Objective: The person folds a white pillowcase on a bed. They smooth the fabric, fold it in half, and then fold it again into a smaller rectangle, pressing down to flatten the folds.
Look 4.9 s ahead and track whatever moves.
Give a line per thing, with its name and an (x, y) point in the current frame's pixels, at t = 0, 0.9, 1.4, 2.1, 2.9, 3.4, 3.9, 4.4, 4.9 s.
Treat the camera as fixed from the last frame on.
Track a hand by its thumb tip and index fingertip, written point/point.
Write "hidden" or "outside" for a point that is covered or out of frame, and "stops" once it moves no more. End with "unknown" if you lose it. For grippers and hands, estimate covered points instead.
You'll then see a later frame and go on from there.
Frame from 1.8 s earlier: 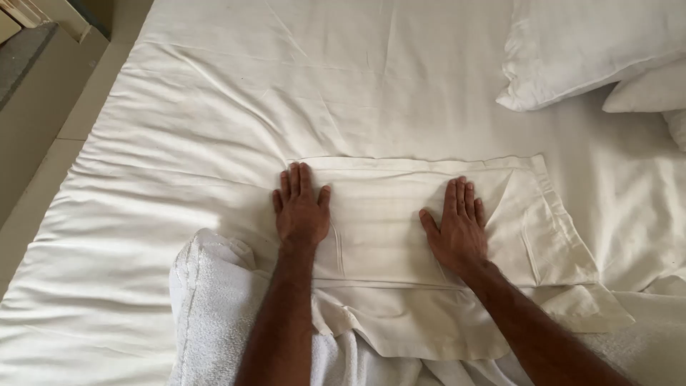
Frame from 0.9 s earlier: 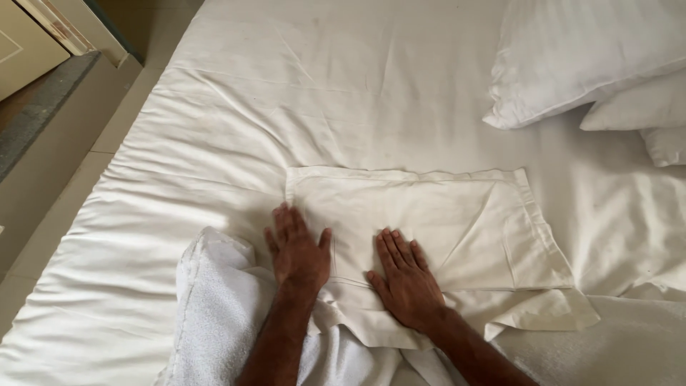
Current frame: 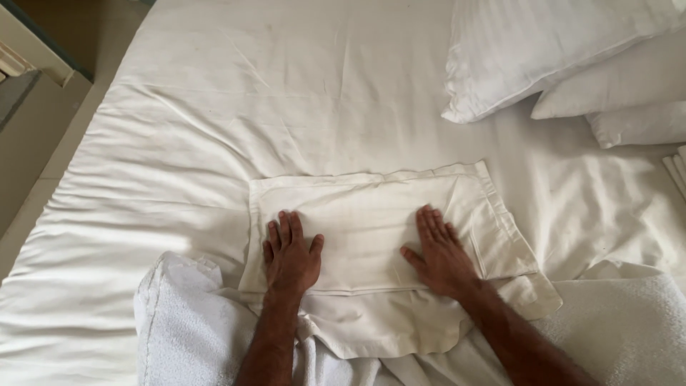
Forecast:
left hand: (320, 236)/(290, 213) (368, 254)/(352, 216) (373, 232)/(358, 200) (366, 204)/(345, 179) (402, 206)/(384, 177) (389, 210)/(363, 184) (407, 227)/(386, 196) (400, 236)/(370, 206) (412, 251)/(393, 217)
right hand: (403, 248)/(424, 209) (435, 249)/(484, 220) (446, 227)/(460, 201) (438, 208)/(462, 176) (447, 190)/(468, 163) (436, 206)/(470, 172) (437, 231)/(468, 198) (444, 230)/(481, 197) (427, 249)/(453, 209)

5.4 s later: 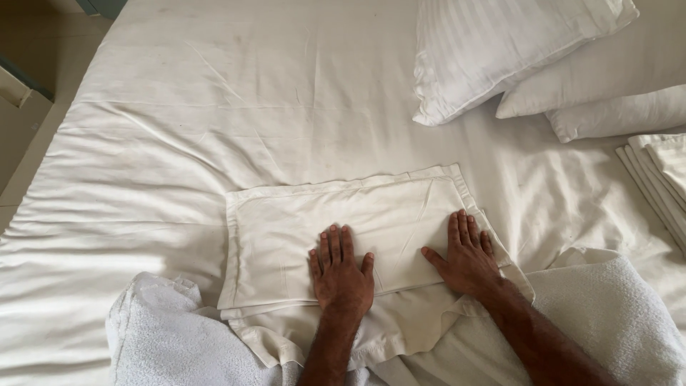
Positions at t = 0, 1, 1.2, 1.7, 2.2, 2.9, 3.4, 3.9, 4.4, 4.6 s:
white pillowcase: (377, 257) (377, 257) (377, 257) (377, 257) (377, 257) (377, 257) (377, 257) (377, 257) (359, 248) (360, 252)
left hand: (370, 254)/(342, 225) (325, 249)/(287, 231) (311, 248)/(272, 232) (323, 246)/(291, 225) (305, 243)/(266, 224) (316, 231)/(286, 205) (280, 234)/(249, 204) (300, 210)/(281, 187) (260, 194)/(244, 170) (254, 206)/(246, 194)
right hand: (424, 250)/(458, 213) (420, 256)/(465, 217) (423, 246)/(471, 215) (410, 240)/(435, 207) (424, 231)/(454, 204) (408, 230)/(430, 197) (416, 228)/(443, 198) (404, 214)/(412, 181) (441, 181)/(440, 154) (445, 184)/(444, 170)

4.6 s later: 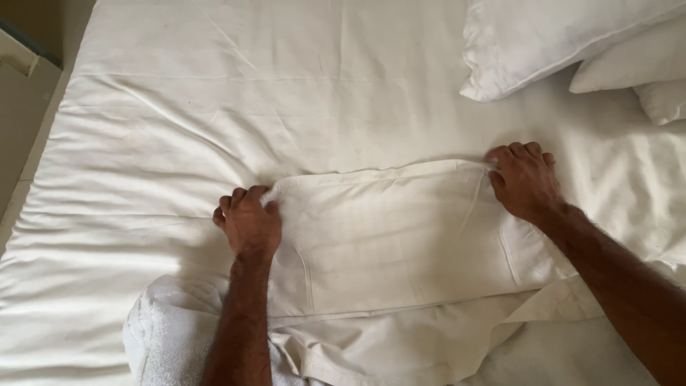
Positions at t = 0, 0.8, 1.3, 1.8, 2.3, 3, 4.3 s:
white pillowcase: (397, 263) (407, 296) (417, 288) outside (349, 88) (372, 173) (370, 165)
left hand: (274, 207)/(264, 193) (279, 273)/(263, 240) (267, 224)/(258, 210) outside (214, 210)/(216, 200) (258, 348)/(257, 325) (263, 266)/(253, 265)
right hand: (494, 178)/(493, 161) (528, 233)/(525, 218) (528, 235)/(527, 225) (596, 18)/(595, 9) (597, 92)/(596, 94) (569, 251)/(570, 244) (533, 213)/(537, 210)

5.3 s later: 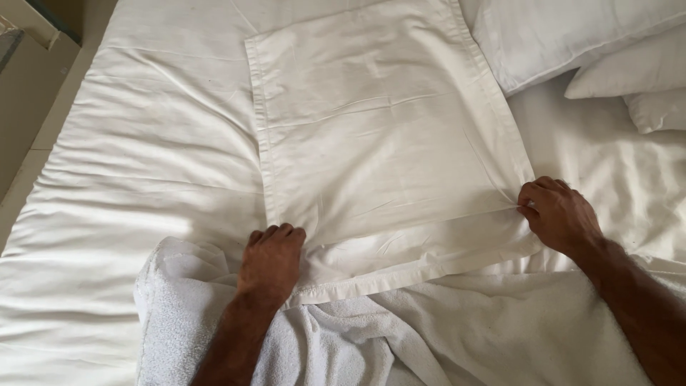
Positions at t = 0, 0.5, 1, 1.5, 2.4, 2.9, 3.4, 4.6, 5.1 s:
left hand: (292, 253)/(294, 244) (356, 224)/(341, 190) (328, 231)/(289, 202) (388, 272)/(381, 233) (390, 262)/(386, 225) (364, 267)/(338, 229) (336, 237)/(309, 201) (293, 237)/(267, 228) (297, 247)/(273, 243)
right hand: (522, 208)/(524, 206) (472, 198)/(481, 165) (491, 193)/(520, 164) (419, 245)/(418, 203) (403, 263)/(396, 226) (423, 264)/(427, 217) (461, 209)/(465, 195) (517, 191)/(538, 181) (520, 194)/(536, 205)

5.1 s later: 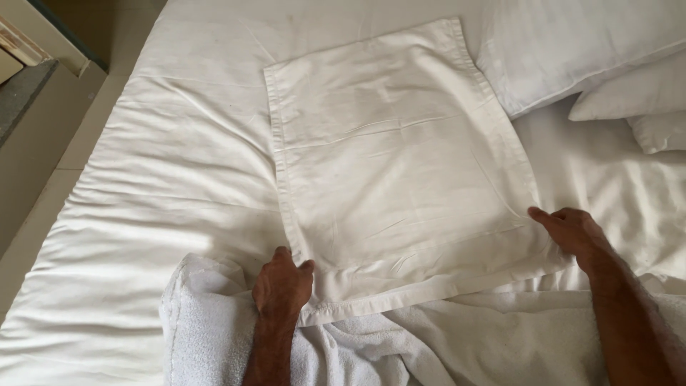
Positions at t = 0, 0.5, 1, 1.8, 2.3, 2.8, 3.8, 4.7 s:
white pillowcase: (399, 172) (397, 168) (393, 175) (397, 195) stops
left hand: (311, 265)/(288, 260) (297, 260)/(292, 271) (277, 255)/(277, 272) (299, 245)/(275, 228) (343, 220)/(318, 190) (365, 219)/(349, 184) (317, 206)/(279, 190) (348, 194)/(326, 168)
right hand: (533, 212)/(550, 224) (537, 202)/(535, 221) (572, 206)/(577, 220) (549, 230)/(570, 219) (469, 210)/(491, 178) (451, 226)/(461, 190) (497, 212)/(529, 185) (463, 178)/(480, 148)

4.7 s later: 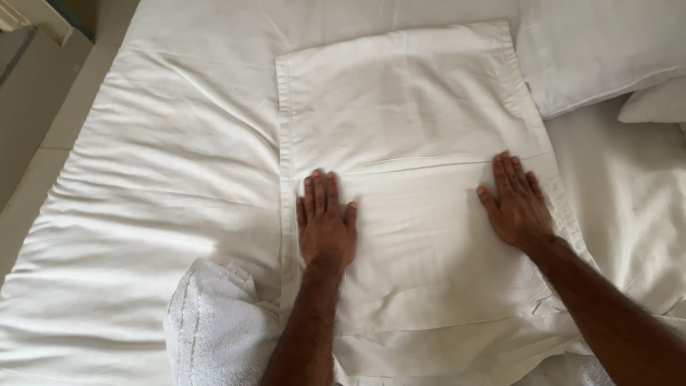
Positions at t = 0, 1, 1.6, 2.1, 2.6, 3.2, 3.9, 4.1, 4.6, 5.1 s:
left hand: (354, 203)/(329, 172) (348, 241)/(323, 207) (315, 232)/(280, 209) (377, 275)/(353, 235) (341, 253)/(300, 226) (360, 236)/(327, 200) (342, 195)/(301, 175) (361, 207)/(330, 174) (333, 212)/(297, 188) (320, 231)/(274, 211)
right hand: (481, 190)/(500, 157) (457, 250)/(476, 208) (497, 230)/(538, 206) (409, 293)/(425, 243) (465, 256)/(506, 225) (469, 236)/(491, 200) (453, 201)/(475, 168) (407, 232)/(407, 192) (462, 215)/(482, 177) (497, 232)/(533, 198)

